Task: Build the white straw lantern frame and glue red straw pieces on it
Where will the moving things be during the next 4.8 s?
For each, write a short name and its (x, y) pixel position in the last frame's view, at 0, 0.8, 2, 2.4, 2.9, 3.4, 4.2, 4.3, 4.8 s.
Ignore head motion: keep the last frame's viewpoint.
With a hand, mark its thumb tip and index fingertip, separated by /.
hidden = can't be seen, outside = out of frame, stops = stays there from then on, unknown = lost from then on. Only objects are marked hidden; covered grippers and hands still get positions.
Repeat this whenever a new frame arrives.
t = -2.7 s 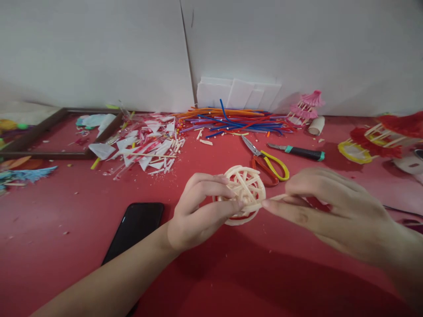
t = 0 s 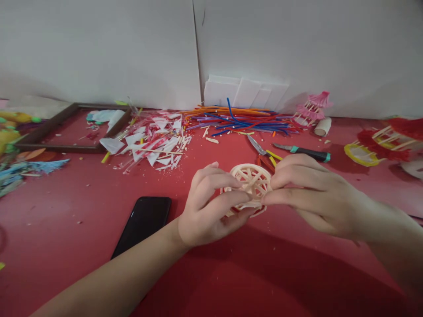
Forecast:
left hand: (252, 207)/(249, 200) (246, 209)/(246, 194) (254, 210)/(251, 196) (243, 205)/(242, 171) (246, 203)/(251, 206) (256, 208)/(246, 170) (253, 207)/(246, 165) (254, 208)/(247, 166) (248, 207)/(250, 198)
right hand: (287, 194)/(265, 208) (286, 184)/(267, 203) (282, 195)/(261, 206) (277, 201)/(265, 199) (283, 195)/(265, 208) (276, 194)/(261, 206) (273, 200)/(262, 199) (277, 198)/(265, 197) (277, 204)/(263, 199)

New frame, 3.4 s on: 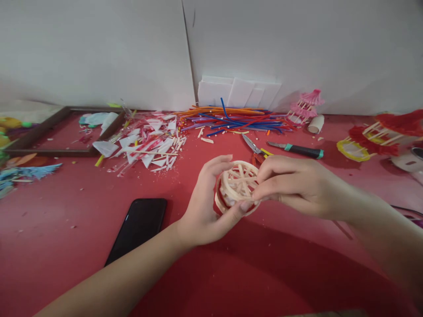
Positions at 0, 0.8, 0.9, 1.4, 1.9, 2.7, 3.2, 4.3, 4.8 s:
white straw lantern frame: (239, 188) (238, 188) (239, 188) (239, 189) (241, 189) (238, 188) (241, 195) (231, 217) (247, 219)
left hand: (249, 206)/(238, 169) (246, 205)/(238, 165) (247, 206)/(239, 165) (241, 206)/(242, 196) (239, 201)/(242, 205) (236, 210)/(237, 180) (234, 185)/(230, 166) (254, 213)/(258, 190) (264, 209)/(261, 186)
right hand: (267, 192)/(253, 204) (265, 198)/(254, 197) (269, 196)/(257, 195) (268, 201)/(255, 198) (268, 200)/(255, 198) (263, 202)/(254, 202) (270, 200)/(261, 201) (274, 214)/(254, 204) (268, 203)/(263, 204)

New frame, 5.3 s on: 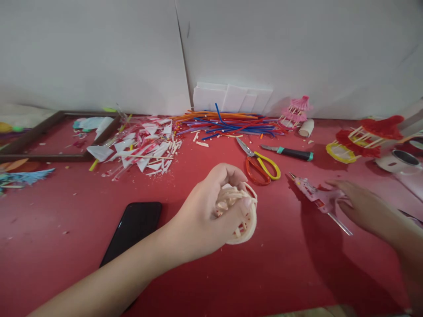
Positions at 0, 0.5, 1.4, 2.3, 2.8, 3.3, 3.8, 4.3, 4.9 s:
white straw lantern frame: (237, 214) (240, 198) (232, 190) (228, 193) (224, 212) (229, 211) stops
left hand: (251, 205)/(242, 190) (254, 185)/(239, 174) (243, 171)/(231, 162) (245, 176)/(229, 165) (241, 188)/(239, 179) (240, 181)/(240, 176) (243, 225)/(251, 221) (236, 226)/(243, 225) (230, 223)/(241, 233)
right hand: (337, 188)/(325, 185) (276, 189)/(270, 181) (244, 179)/(246, 184) (244, 184)/(246, 188) (243, 195)/(248, 199) (246, 187)/(241, 189) (254, 199)/(250, 198) (267, 219)/(258, 223) (265, 227)/(256, 229)

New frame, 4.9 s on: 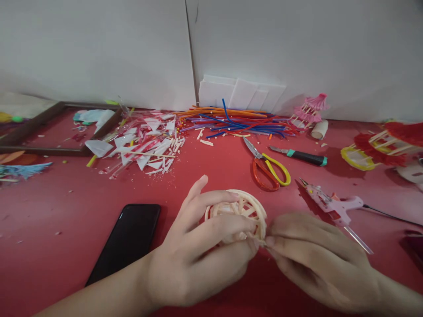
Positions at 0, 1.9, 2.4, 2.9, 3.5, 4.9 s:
pink hot glue gun: (332, 203) hidden (354, 217) (350, 217) (347, 217) (347, 217)
left hand: (236, 237)/(249, 251) (245, 247)/(252, 258) (245, 244)/(252, 255) (250, 244)/(255, 251) (246, 247)/(237, 195) (240, 245)/(247, 249)

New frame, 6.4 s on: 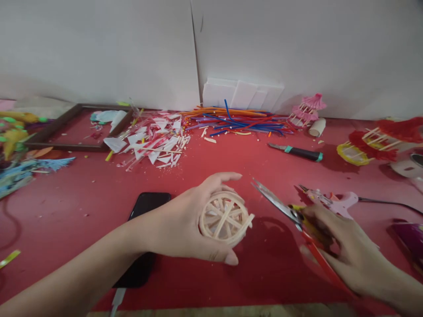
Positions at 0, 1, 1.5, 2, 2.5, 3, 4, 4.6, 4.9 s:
white straw lantern frame: (224, 218) (224, 208) (222, 204) (210, 193) (220, 203) (222, 203) (221, 202) (223, 190) (225, 188)
scissors with red and yellow handles: (299, 220) (307, 232) (305, 224) (287, 200) (286, 237) (288, 235) (286, 208) (276, 208) (276, 208)
left hand: (235, 266)/(242, 180) (239, 228)/(222, 172) (236, 219)/(226, 178) (227, 204)/(202, 163) (233, 201)/(218, 180) (235, 204)/(218, 181) (230, 199)/(218, 180) (245, 210)/(218, 162) (233, 199)/(226, 163)
right hand: (298, 241)/(300, 223) (316, 248)/(318, 234) (320, 243)/(307, 223) (292, 207)/(299, 208) (281, 247)/(294, 270) (281, 246)/(298, 266) (275, 220)/(296, 226) (337, 215)/(323, 201) (349, 199)/(332, 191)

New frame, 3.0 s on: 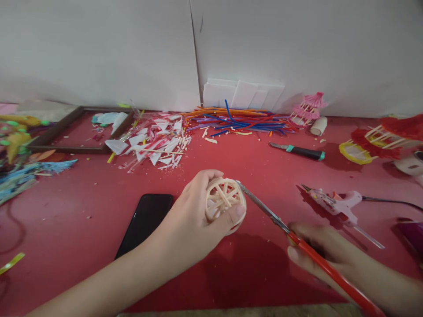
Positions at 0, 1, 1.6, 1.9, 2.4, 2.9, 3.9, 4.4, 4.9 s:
white straw lantern frame: (225, 203) (223, 202) (225, 190) (227, 188) (231, 183) (228, 179) stops
pink hot glue gun: (334, 203) (334, 203) (334, 203) (332, 197) (331, 191) (330, 180) stops
scissors with red and yellow handles: (292, 235) (290, 207) (279, 208) stops
left hand: (237, 205)/(220, 181) (233, 200)/(220, 180) (248, 210)/(220, 162) (236, 199)/(228, 164) (240, 200)/(216, 158) (235, 198)/(217, 162) (239, 198)/(222, 164) (238, 196)/(218, 163) (238, 196)/(213, 163)
right hand: (284, 246)/(302, 266) (277, 220)/(299, 225) (340, 214)/(326, 199) (352, 197)/(335, 190) (267, 181)/(253, 179) (247, 190)/(245, 191) (242, 191)/(249, 197) (243, 189)/(242, 193) (245, 184)/(239, 184)

